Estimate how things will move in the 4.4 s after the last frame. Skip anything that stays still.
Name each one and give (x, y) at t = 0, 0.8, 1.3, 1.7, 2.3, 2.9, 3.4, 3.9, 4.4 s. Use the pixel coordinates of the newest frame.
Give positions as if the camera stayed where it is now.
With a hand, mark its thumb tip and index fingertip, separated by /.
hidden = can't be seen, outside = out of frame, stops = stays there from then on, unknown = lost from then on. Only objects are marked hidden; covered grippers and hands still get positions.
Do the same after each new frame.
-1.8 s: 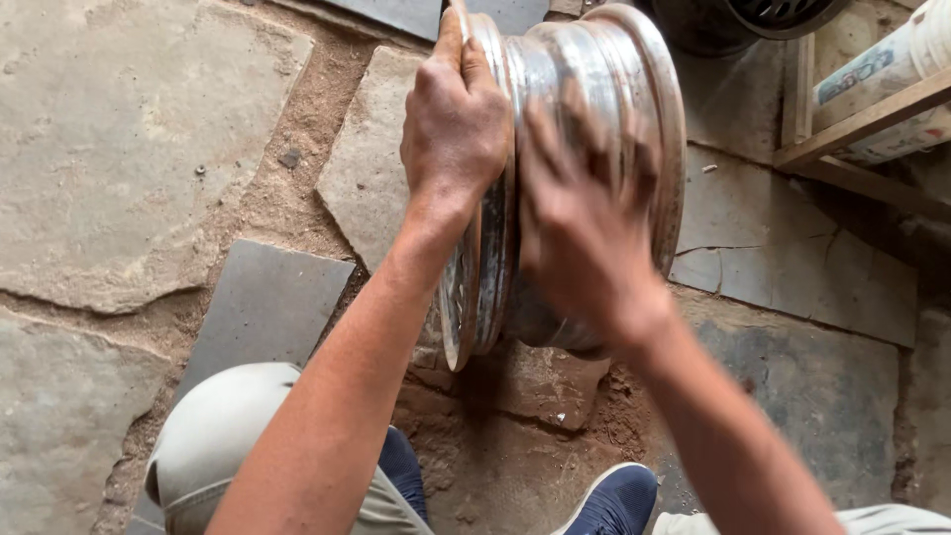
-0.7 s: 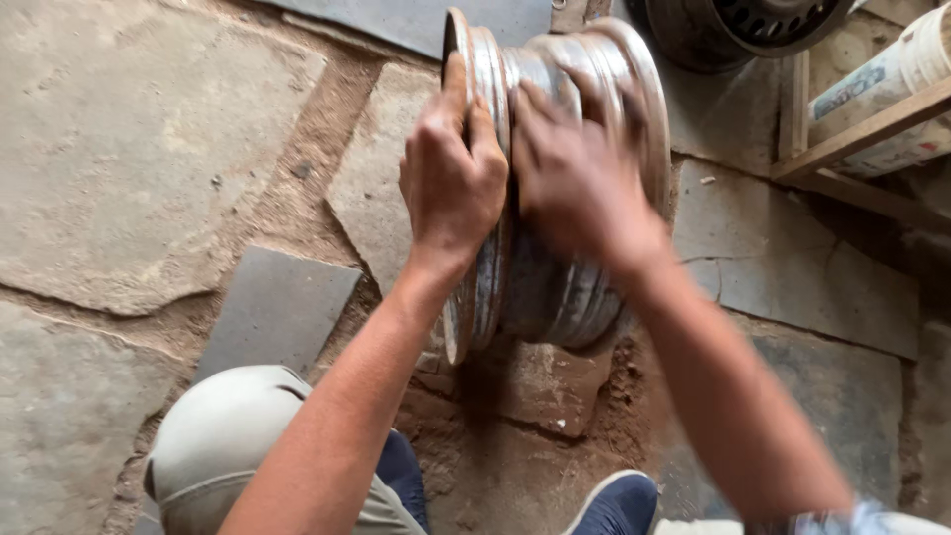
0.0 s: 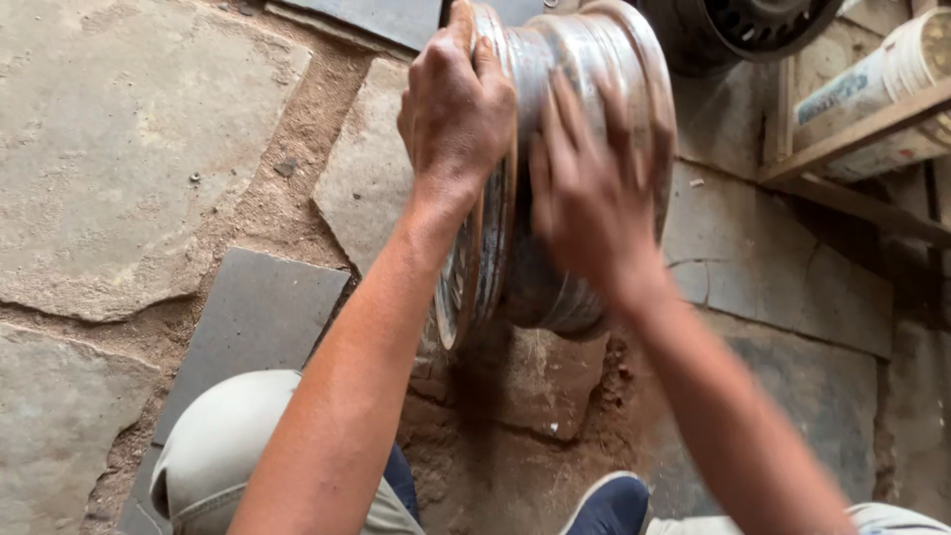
rusty metal wheel rim: (550, 172) (551, 147) (568, 230) (571, 224) (566, 222) (570, 218) (570, 231) (570, 225) (577, 239)
left hand: (480, 32)/(478, 23) (488, 145)/(472, 125) (492, 116)/(477, 110) (490, 93)/(494, 101) (481, 81)/(483, 79) (488, 101)/(484, 76) (507, 102)/(511, 105) (504, 128)/(494, 113) (519, 126)/(496, 102)
right hand: (537, 146)/(548, 88) (551, 76)/(548, 32) (679, 174)/(659, 130) (566, 176)/(567, 133) (549, 165)/(534, 129) (549, 220)/(542, 170) (557, 173)/(565, 131) (566, 143)/(553, 111) (609, 224)/(623, 204)

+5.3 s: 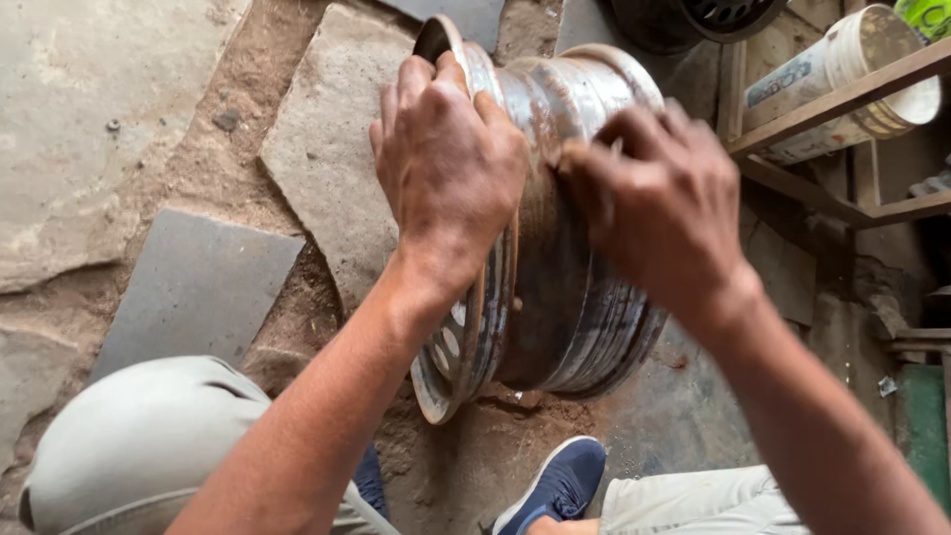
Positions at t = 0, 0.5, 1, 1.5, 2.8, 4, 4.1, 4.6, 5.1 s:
rusty metal wheel rim: (539, 223) (541, 224) (547, 222) (550, 221) (557, 229) (556, 229) (554, 223) (547, 215) (558, 215)
small piece of sandpaper: (556, 156) (564, 205) (569, 147) (576, 167) (596, 192) (568, 156) (573, 161) (559, 111) hidden
left hand: (477, 104)/(453, 70) (476, 101)/(459, 74) (479, 96)/(456, 61) (479, 99)/(465, 73) (477, 108)/(467, 87) (477, 100)/(479, 98) (477, 104)/(480, 99) (483, 108)/(464, 82) (488, 108)/(467, 77)
right hand: (558, 151)/(560, 140) (611, 229)/(597, 205) (585, 165)/(569, 149) (601, 174)/(564, 164) (617, 205)/(596, 182) (608, 187)/(580, 168) (596, 193)/(578, 174) (582, 123)/(555, 117) (583, 118)/(556, 112)

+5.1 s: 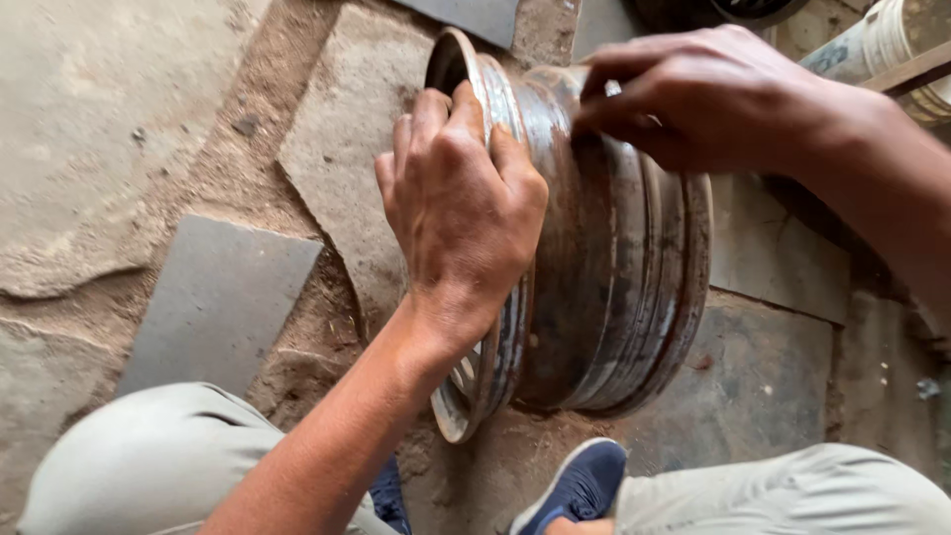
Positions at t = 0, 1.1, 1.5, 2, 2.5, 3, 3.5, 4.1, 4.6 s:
rusty metal wheel rim: (566, 241) (574, 253) (584, 258) (577, 255) (580, 259) (573, 255) (567, 246) (581, 248) (585, 235)
small piece of sandpaper: hidden hidden hidden hidden hidden (590, 182) (578, 201) (562, 227) hidden
left hand: (494, 129)/(473, 93) (500, 140)/(486, 115) (501, 140)/(493, 113) (495, 135)/(481, 104) (493, 135)/(483, 110) (491, 128)/(483, 101) (484, 116)/(480, 97) (496, 76)/(508, 100) (493, 78)/(504, 107)
right hand: (595, 135)/(567, 127) (598, 126)/(573, 120) (595, 121)/(577, 120) (591, 122)/(568, 125) (603, 129)/(577, 127) (613, 158)/(598, 160) (612, 163)/(589, 155) (589, 269)/(585, 238) (562, 217)/(561, 174)

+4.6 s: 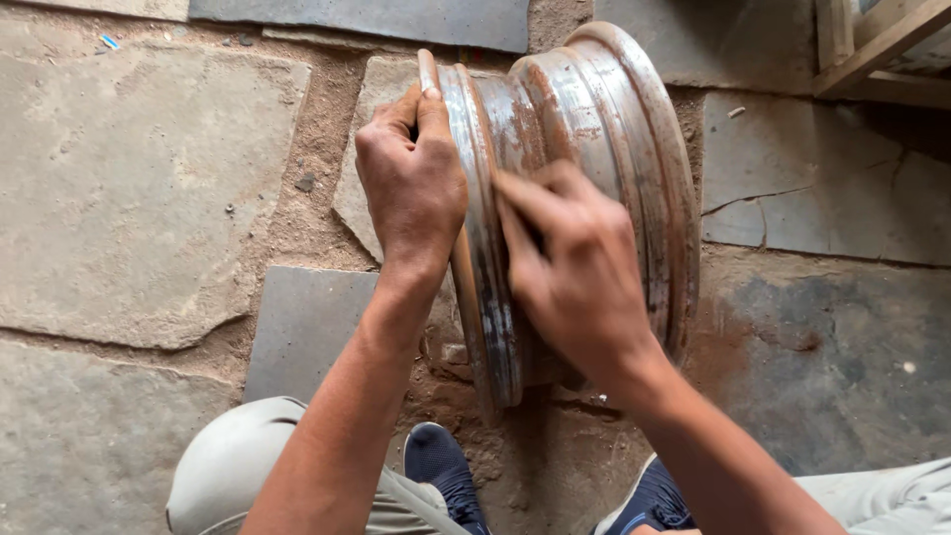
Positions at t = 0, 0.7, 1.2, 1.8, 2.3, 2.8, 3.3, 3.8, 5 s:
left hand: (428, 93)/(456, 113) (432, 124)/(445, 117) (432, 126)/(444, 115) (429, 126)/(444, 117) (429, 123)/(450, 134) (426, 115)/(450, 134) (428, 123)/(448, 133) (431, 119)/(444, 122) (428, 100)/(452, 114)
right hand: (499, 209)/(491, 168) (495, 136)/(486, 145) (496, 127)/(502, 142) (480, 143)/(484, 135) (481, 156)/(468, 143) (488, 186)/(461, 161) (475, 122)/(462, 107) (483, 137)/(468, 115) (496, 182)/(486, 153)

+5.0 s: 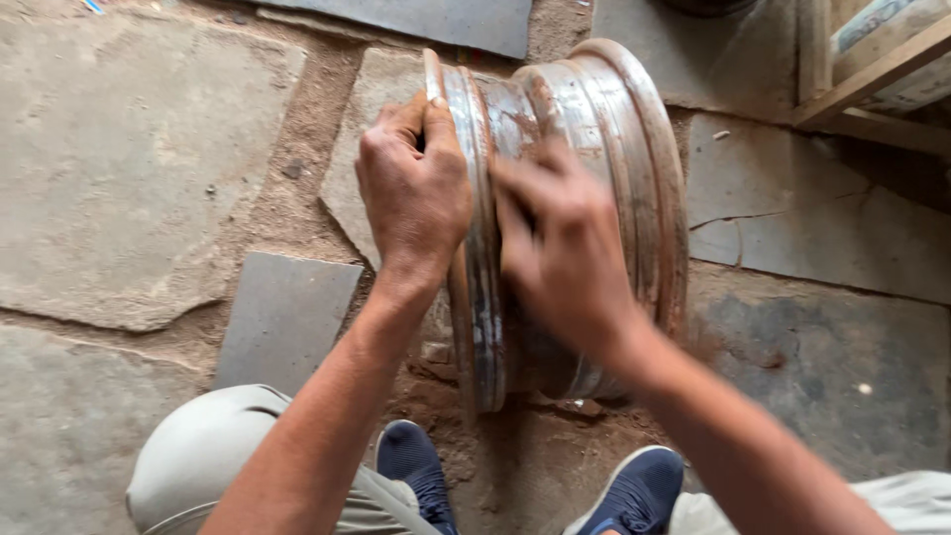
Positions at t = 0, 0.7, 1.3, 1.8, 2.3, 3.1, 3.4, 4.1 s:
left hand: (438, 107)/(461, 122) (437, 107)/(458, 129) (436, 112)/(455, 132) (434, 111)/(453, 129) (422, 69)/(451, 110) (421, 62)/(447, 118) (417, 73)/(446, 120) (411, 64)/(443, 117)
right hand: (504, 193)/(495, 163) (496, 189)/(483, 160) (506, 184)/(502, 178) (493, 119)/(501, 122) (495, 195)/(485, 170) (507, 222)/(495, 197) (497, 178)/(491, 181) (539, 242)/(525, 196)

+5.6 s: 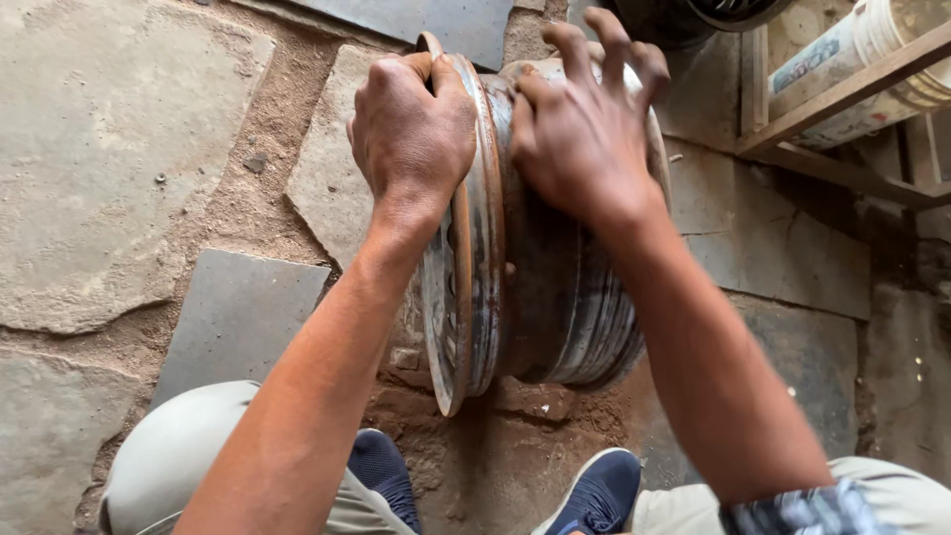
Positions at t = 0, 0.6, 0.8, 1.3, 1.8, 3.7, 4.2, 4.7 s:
rusty metal wheel rim: (541, 220) (541, 222) (535, 217) (542, 215) (539, 215) (533, 198) (533, 186) (532, 174)
small piece of sandpaper: hidden hidden hidden (509, 160) (538, 249) (581, 231) (527, 126) hidden
left hand: (441, 54)/(465, 100) (440, 50)/(458, 100) (437, 54)/(455, 92) (439, 64)/(455, 104) (435, 46)/(452, 87) (442, 54)/(444, 81) unknown
right hand: (529, 128)/(527, 113) (532, 206)/(518, 157) (524, 235)/(508, 181) (520, 248)/(513, 203) (534, 262)/(549, 226) (585, 263)/(582, 227) (560, 168)/(552, 134) (525, 224)/(532, 185)

